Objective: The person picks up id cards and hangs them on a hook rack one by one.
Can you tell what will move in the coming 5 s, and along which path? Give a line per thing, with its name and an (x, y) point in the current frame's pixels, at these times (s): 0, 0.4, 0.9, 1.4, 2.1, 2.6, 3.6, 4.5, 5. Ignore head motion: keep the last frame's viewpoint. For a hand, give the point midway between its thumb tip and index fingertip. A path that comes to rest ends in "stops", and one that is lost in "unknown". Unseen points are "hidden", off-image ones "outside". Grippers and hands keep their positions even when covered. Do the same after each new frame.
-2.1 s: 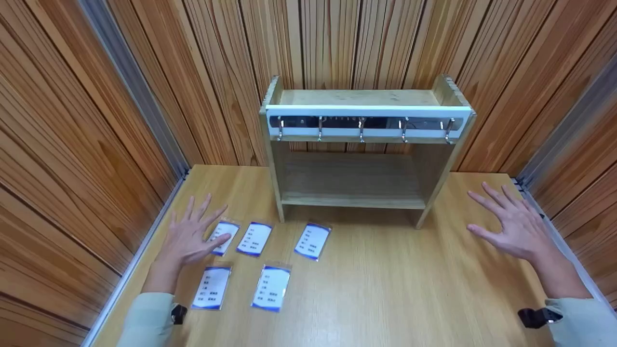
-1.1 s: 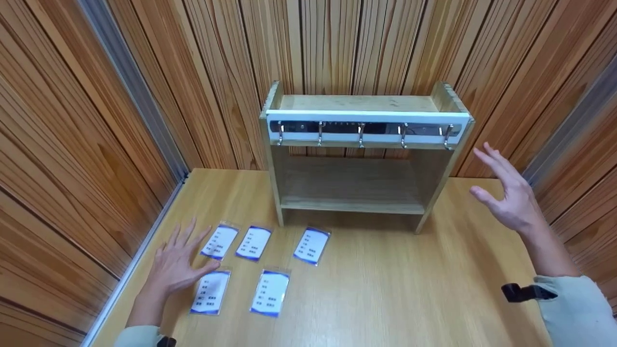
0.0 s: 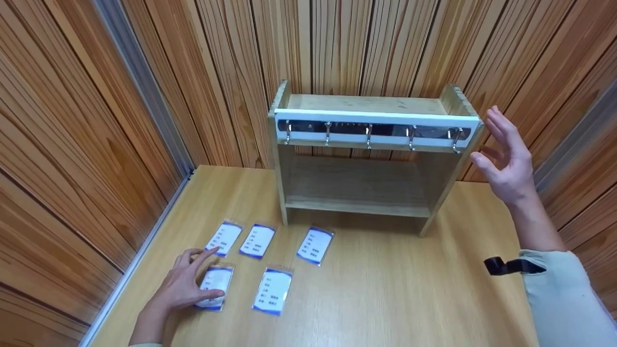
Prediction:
blue and white ID card in clear sleeve: (214, 287) (214, 287) (215, 283) (210, 274) (207, 268) (206, 268) (207, 267) (218, 257) (230, 250)
left hand: (227, 269) (231, 277) (228, 280) (223, 280) (217, 277) (214, 272) (213, 266) (223, 251) (236, 238)
right hand: (486, 135) (478, 130) (472, 129) stops

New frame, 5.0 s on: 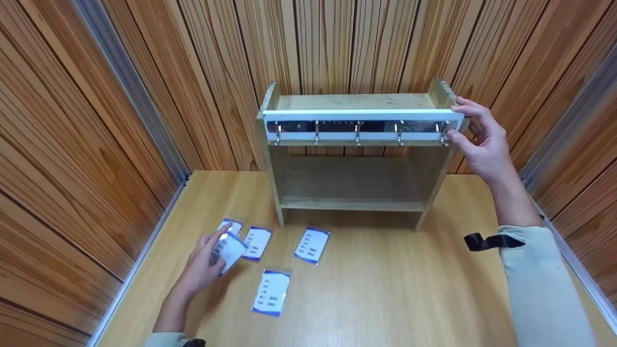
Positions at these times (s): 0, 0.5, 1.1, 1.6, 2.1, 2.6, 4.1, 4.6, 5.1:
blue and white ID card in clear sleeve: (227, 253) (243, 241) (259, 230) (271, 219) (274, 205) (278, 190) (274, 166) stops
left hand: (232, 241) (248, 227) (260, 216) (272, 211) (276, 198) (278, 185) (275, 159) stops

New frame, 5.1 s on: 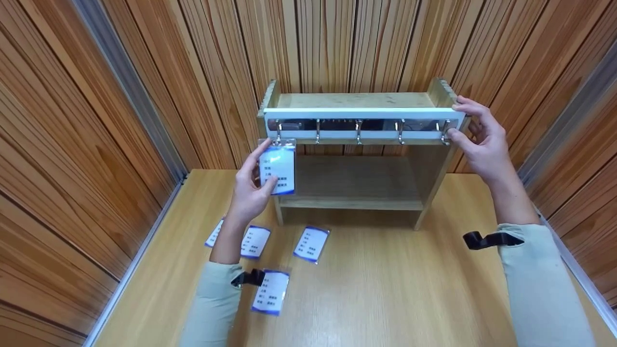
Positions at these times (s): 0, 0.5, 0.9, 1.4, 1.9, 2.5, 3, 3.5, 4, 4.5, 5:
left hand: (277, 159) (277, 158) (278, 159) (277, 158) (277, 158) (279, 157) (280, 155) (280, 156) (280, 165) (280, 175) (280, 184)

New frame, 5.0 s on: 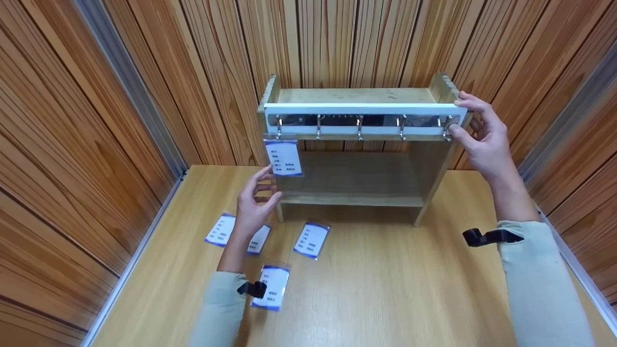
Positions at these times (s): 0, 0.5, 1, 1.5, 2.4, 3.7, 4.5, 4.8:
left hand: (281, 180) (284, 193) (302, 207) (316, 213) (325, 230) (325, 239) stops

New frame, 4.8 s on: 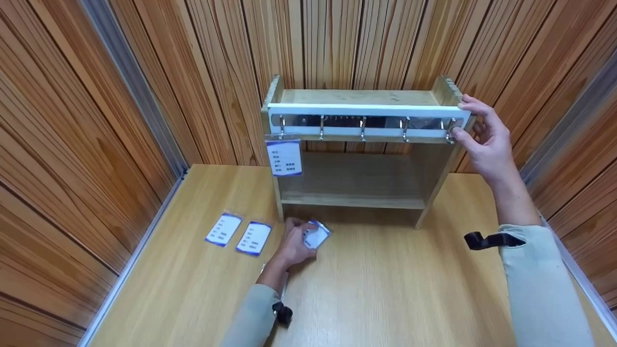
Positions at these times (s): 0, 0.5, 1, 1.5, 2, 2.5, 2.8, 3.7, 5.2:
blue and white ID card in clear sleeve: (313, 236) (315, 237) (314, 237) (313, 235) (313, 233) (318, 229) (318, 228) (327, 223) (333, 202)
left hand: (322, 240) (322, 239) (321, 238) (322, 234) (322, 234) (327, 228) (326, 228) (332, 220) (334, 199)

